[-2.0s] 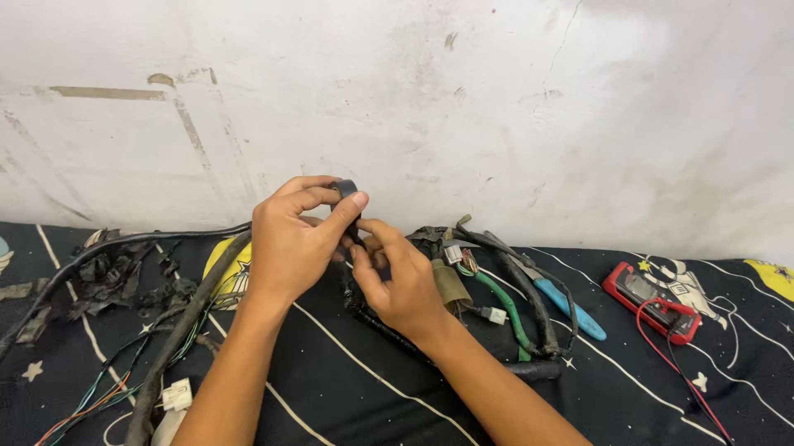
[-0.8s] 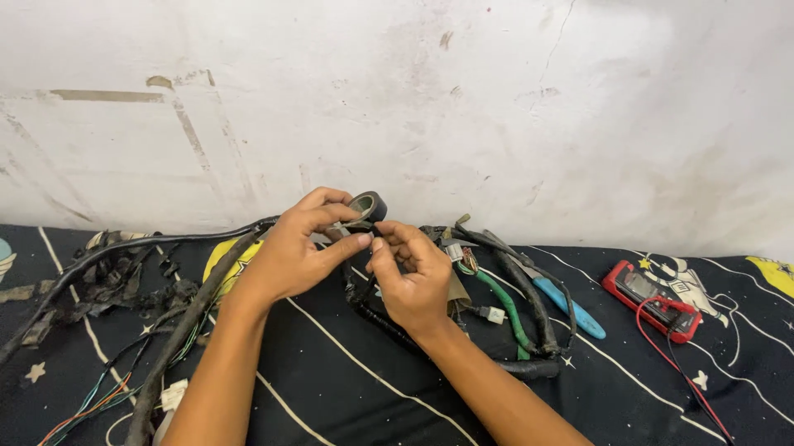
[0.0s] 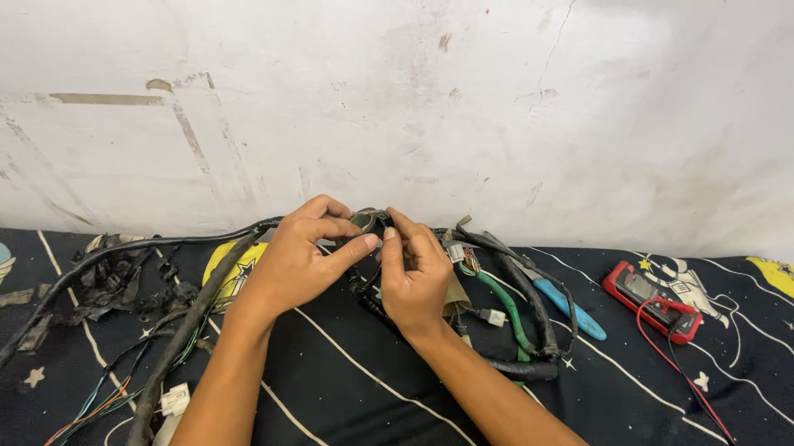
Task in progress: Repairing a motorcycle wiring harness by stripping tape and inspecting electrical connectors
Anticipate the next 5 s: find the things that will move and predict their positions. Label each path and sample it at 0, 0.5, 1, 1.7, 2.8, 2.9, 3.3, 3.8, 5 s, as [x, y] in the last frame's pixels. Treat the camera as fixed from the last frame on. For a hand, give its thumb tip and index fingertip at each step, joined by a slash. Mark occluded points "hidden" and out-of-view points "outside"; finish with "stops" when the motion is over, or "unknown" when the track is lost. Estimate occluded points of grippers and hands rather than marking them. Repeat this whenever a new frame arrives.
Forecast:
black electrical tape roll: [370, 222] [372, 226] [372, 222] [372, 206] [355, 217] [356, 221] [358, 239] [371, 237] [370, 212]
motorcycle wiring harness: [378, 315] [380, 319] [385, 325] [379, 325] [383, 326] [382, 326] [385, 325] [385, 322] [381, 333]
left hand: [373, 243]/[364, 241] [374, 240]/[377, 238] [365, 255]/[379, 212] [345, 201]/[367, 217] [363, 244]/[348, 233] [364, 246]/[346, 237] [366, 264]/[350, 259] [353, 263]/[373, 241] [366, 212]/[358, 216]
right hand: [396, 228]/[393, 211] [381, 230]/[378, 214] [379, 240]/[376, 220] [375, 257]/[389, 206] [381, 249]/[375, 208] [383, 246]/[377, 210] [385, 241]/[384, 209] [387, 242]/[383, 214] [352, 257]/[370, 240]

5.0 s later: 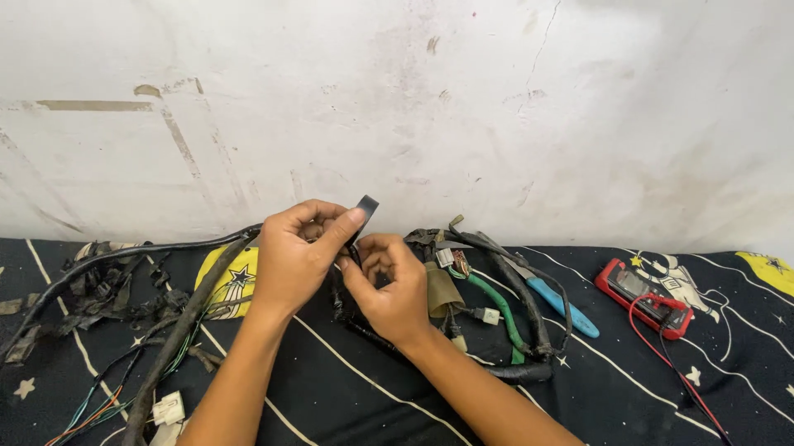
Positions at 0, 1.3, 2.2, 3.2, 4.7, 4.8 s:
black electrical tape roll: [362, 214] [395, 217] [394, 224] [392, 220] [409, 233] [410, 235]
blue-handled knife: [546, 292] [546, 292] [546, 292] [544, 290] [424, 281] [429, 287]
left hand: [359, 215]/[351, 219] [387, 240]/[382, 207] [381, 251]/[384, 214] [377, 249]/[380, 208] [390, 256]/[396, 232] [392, 257]/[398, 233]
right hand: [345, 260]/[363, 243] [410, 225]/[407, 193] [403, 223]/[396, 198] [563, 295]/[550, 281] [436, 308]/[434, 305] [441, 313]/[437, 306]

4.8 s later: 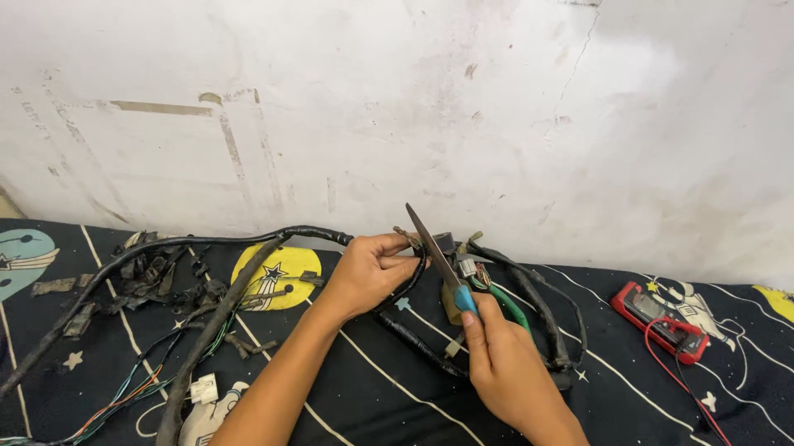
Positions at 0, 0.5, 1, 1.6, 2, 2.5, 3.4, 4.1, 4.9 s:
black electrical tape roll: [440, 243] [432, 239] [438, 245] [418, 281] [415, 314] stops
blue-handled knife: [459, 291] [465, 271] [523, 253] [559, 286] [574, 301] stops
left hand: [422, 263]/[428, 242] [423, 258]/[429, 241] [413, 263]/[428, 246] [419, 294]/[414, 290] [412, 307]/[403, 284] [407, 270]/[410, 268] [403, 267]/[401, 282] [399, 269]/[396, 286] [396, 257]/[393, 284]
right hand: [467, 318]/[461, 312] [470, 302]/[463, 295] [533, 267]/[528, 275] [574, 291]/[585, 301] [434, 261]/[437, 245] [408, 248]/[407, 247] [404, 254]/[409, 248] [405, 255]/[403, 260] [466, 236]/[475, 274]

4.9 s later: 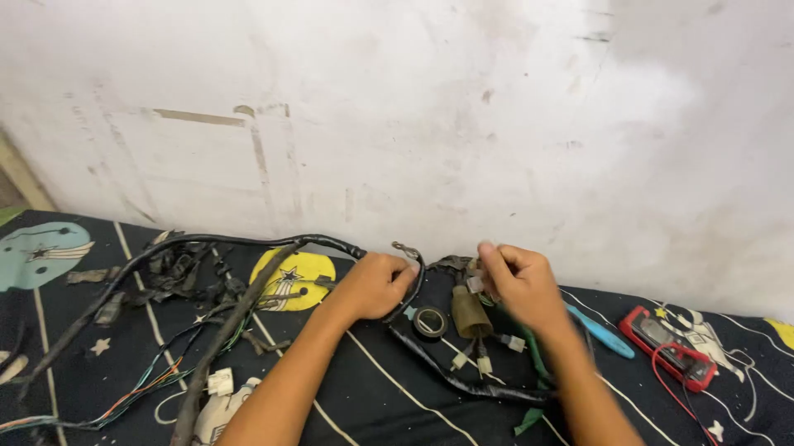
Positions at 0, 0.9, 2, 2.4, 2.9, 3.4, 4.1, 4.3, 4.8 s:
motorcycle wiring harness: [417, 352] [463, 362] [416, 250] [419, 223] [412, 236] [410, 235] [398, 225] [407, 227] [404, 234]
left hand: [412, 265]/[407, 290] [478, 357]/[450, 306] [472, 271]/[453, 237] [447, 233]/[428, 212] [484, 286]/[504, 266] [487, 257]/[492, 261] [458, 251]/[446, 237] [493, 302]/[491, 279] [494, 280]/[497, 277]
right hand: [480, 248]/[487, 285] [510, 274]/[509, 289] [604, 333]/[597, 309] [504, 277]/[489, 275] [543, 314]/[502, 308] [511, 290]/[512, 299] [513, 273]/[510, 290] [509, 271]/[514, 291] [505, 275]/[514, 305]

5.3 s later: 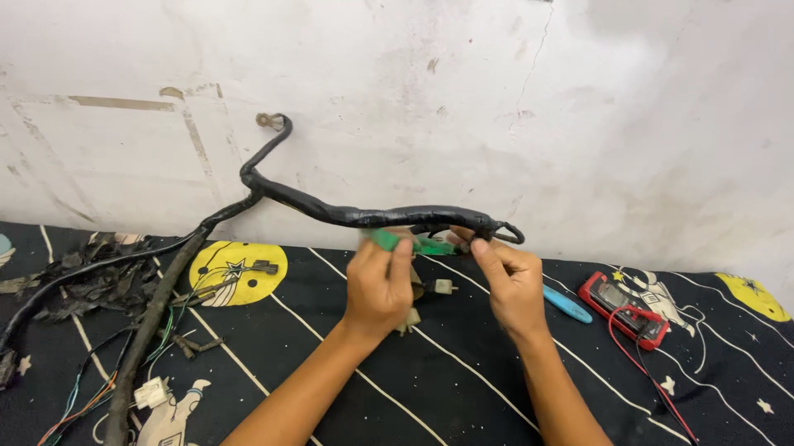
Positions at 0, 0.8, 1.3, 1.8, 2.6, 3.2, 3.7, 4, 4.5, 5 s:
motorcycle wiring harness: [360, 218] [338, 224] [343, 233] [347, 227] [351, 244] [353, 217] [353, 224] [356, 233] [353, 242] [355, 240]
left hand: [406, 241]/[414, 249] [404, 216]/[404, 246] [401, 258]/[398, 203] [440, 283]/[438, 253] [442, 280]/[445, 264] [435, 259]/[440, 248] [421, 281]/[429, 260] [432, 281]/[433, 274] [409, 252]/[414, 256] [352, 217]/[351, 240]
right hand: [467, 237]/[451, 255] [443, 272]/[434, 278] [450, 269]/[432, 259] [459, 265]/[455, 272] [460, 277]/[462, 284] [465, 290]/[475, 301] [437, 302]/[427, 286] [466, 267]/[495, 265] [453, 272]/[451, 264] [459, 270]/[452, 261]

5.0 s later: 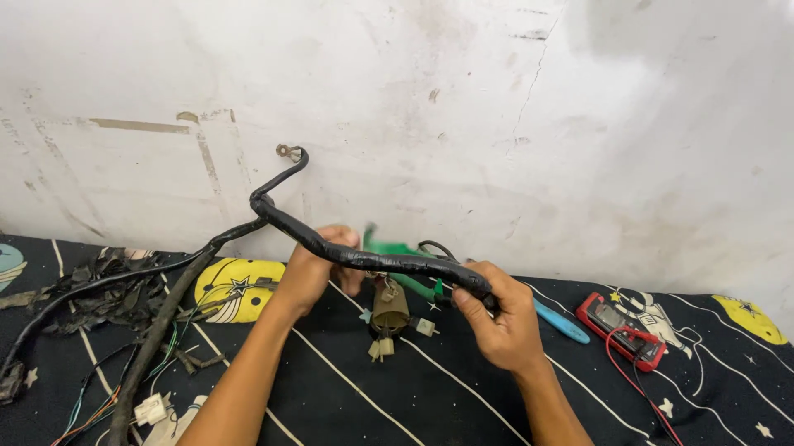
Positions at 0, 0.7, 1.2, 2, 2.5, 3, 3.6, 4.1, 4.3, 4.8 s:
motorcycle wiring harness: [360, 259] [362, 262] [363, 263] [357, 257] [362, 248] [367, 241] [370, 244] stops
left hand: [357, 237]/[356, 259] [378, 274]/[393, 231] [451, 314]/[451, 284] [460, 331]/[450, 320] [432, 304]/[420, 315] [419, 346]/[389, 346] [358, 259]/[370, 244] [372, 269]/[380, 234] [425, 310]/[413, 307] [425, 298]/[435, 294]
right hand: [458, 290]/[453, 282] [459, 293]/[453, 279] [461, 294]/[452, 278] [458, 291]/[451, 281] [461, 283]/[458, 288] [468, 277]/[463, 283] [468, 270]/[460, 281] [466, 275]/[459, 285] stops

